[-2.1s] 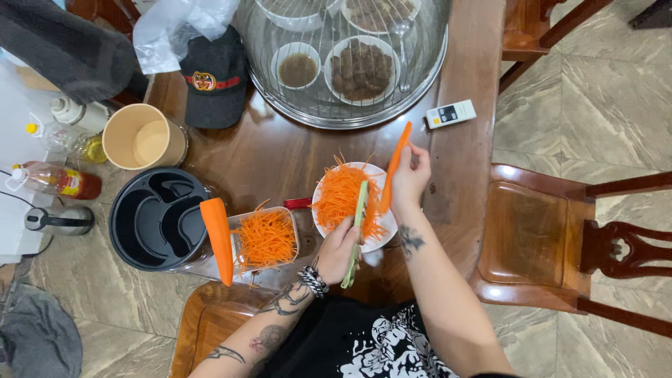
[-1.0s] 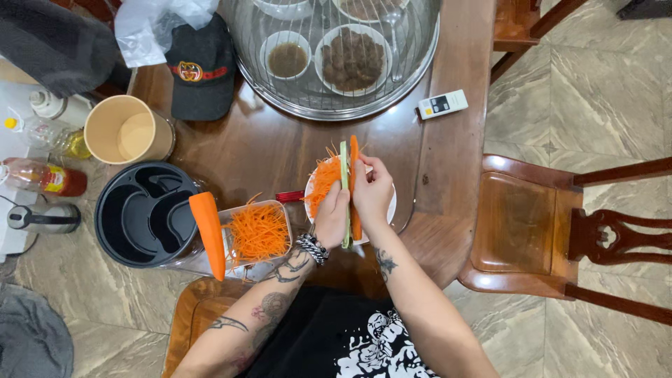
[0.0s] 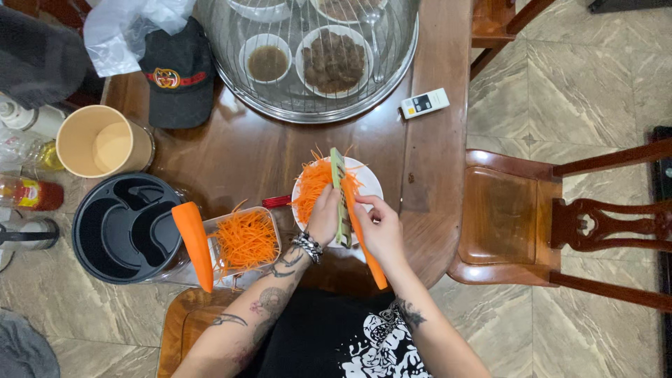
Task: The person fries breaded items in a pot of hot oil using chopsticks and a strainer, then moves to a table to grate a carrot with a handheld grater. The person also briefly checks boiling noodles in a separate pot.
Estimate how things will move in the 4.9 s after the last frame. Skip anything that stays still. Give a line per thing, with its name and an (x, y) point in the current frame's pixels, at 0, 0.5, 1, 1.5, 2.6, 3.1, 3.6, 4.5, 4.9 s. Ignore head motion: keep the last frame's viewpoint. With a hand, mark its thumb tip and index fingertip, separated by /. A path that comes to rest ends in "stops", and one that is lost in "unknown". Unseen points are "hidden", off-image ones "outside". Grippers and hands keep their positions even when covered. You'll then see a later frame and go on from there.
pale green handheld grater: (340, 197) (342, 203) (349, 231) (337, 199) (336, 202) (336, 217) (342, 200) (342, 234) (340, 205)
thin partly grated carrot: (362, 233) (355, 216) (372, 165) (368, 231) (345, 187) (371, 180) (356, 227) (380, 154) (364, 223)
left hand: (339, 183)/(347, 178) (344, 195)/(352, 187) (350, 226)/(357, 229) (333, 190)/(343, 187) (338, 199)/(342, 193) (337, 213)/(343, 210) (341, 191)/(347, 186) (344, 229)/(346, 234) (338, 199)/(342, 191)
right hand: (356, 206)/(354, 199) (354, 189)/(355, 185) (382, 134)/(385, 135) (360, 203)/(359, 194) (347, 152)/(349, 149) (378, 143)/(375, 141) (351, 194)/(354, 193) (397, 115)/(393, 115) (361, 207)/(353, 195)

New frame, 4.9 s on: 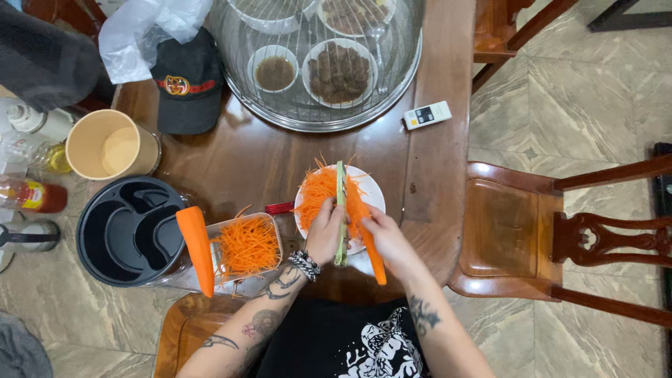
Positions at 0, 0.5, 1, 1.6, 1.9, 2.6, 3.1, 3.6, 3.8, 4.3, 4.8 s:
pale green handheld grater: (341, 213) (342, 201) (352, 206) (353, 225) (347, 222) (345, 214) (342, 209) (347, 222) (352, 243) (341, 212) (352, 226)
thin partly grated carrot: (365, 232) (363, 235) (362, 212) (390, 168) (391, 202) (368, 248) (357, 239) (354, 207) (374, 179) (365, 244) (360, 207)
left hand: (340, 207)/(344, 200) (340, 191)/(345, 187) (350, 200)/(356, 199) (351, 217)/(357, 217) (342, 210)/(352, 212) (343, 207)/(349, 201) (342, 204)/(348, 200) (349, 217)/(350, 218) (350, 238)/(353, 245) (337, 202)/(345, 197) (352, 221)/(355, 219)
right hand: (362, 216)/(355, 204) (360, 230)/(358, 213) (363, 204)/(366, 190) (399, 158)/(390, 154) (395, 213)/(393, 199) (364, 230)/(363, 215) (355, 211)/(357, 201) (360, 178)/(362, 171) (383, 148)/(385, 143) (357, 215)/(360, 215) (362, 176)/(363, 180)

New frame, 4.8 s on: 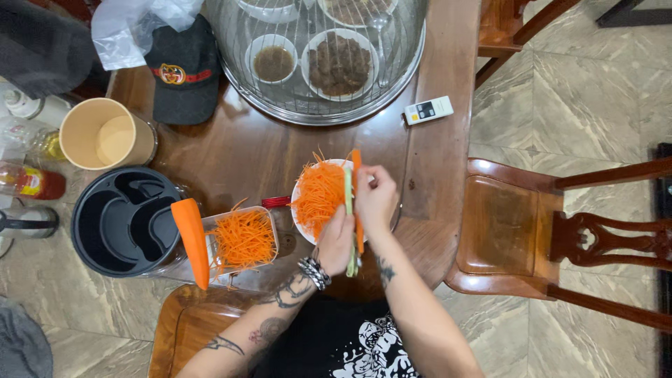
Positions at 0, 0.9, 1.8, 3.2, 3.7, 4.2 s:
pale green handheld grater: (350, 220) (332, 194) hidden hidden hidden hidden
left hand: (350, 216)/(353, 213) (325, 191)/(315, 184) outside outside outside outside
right hand: (361, 170)/(362, 174) (368, 186)/(371, 181) (281, 369)/(277, 366) outside outside outside

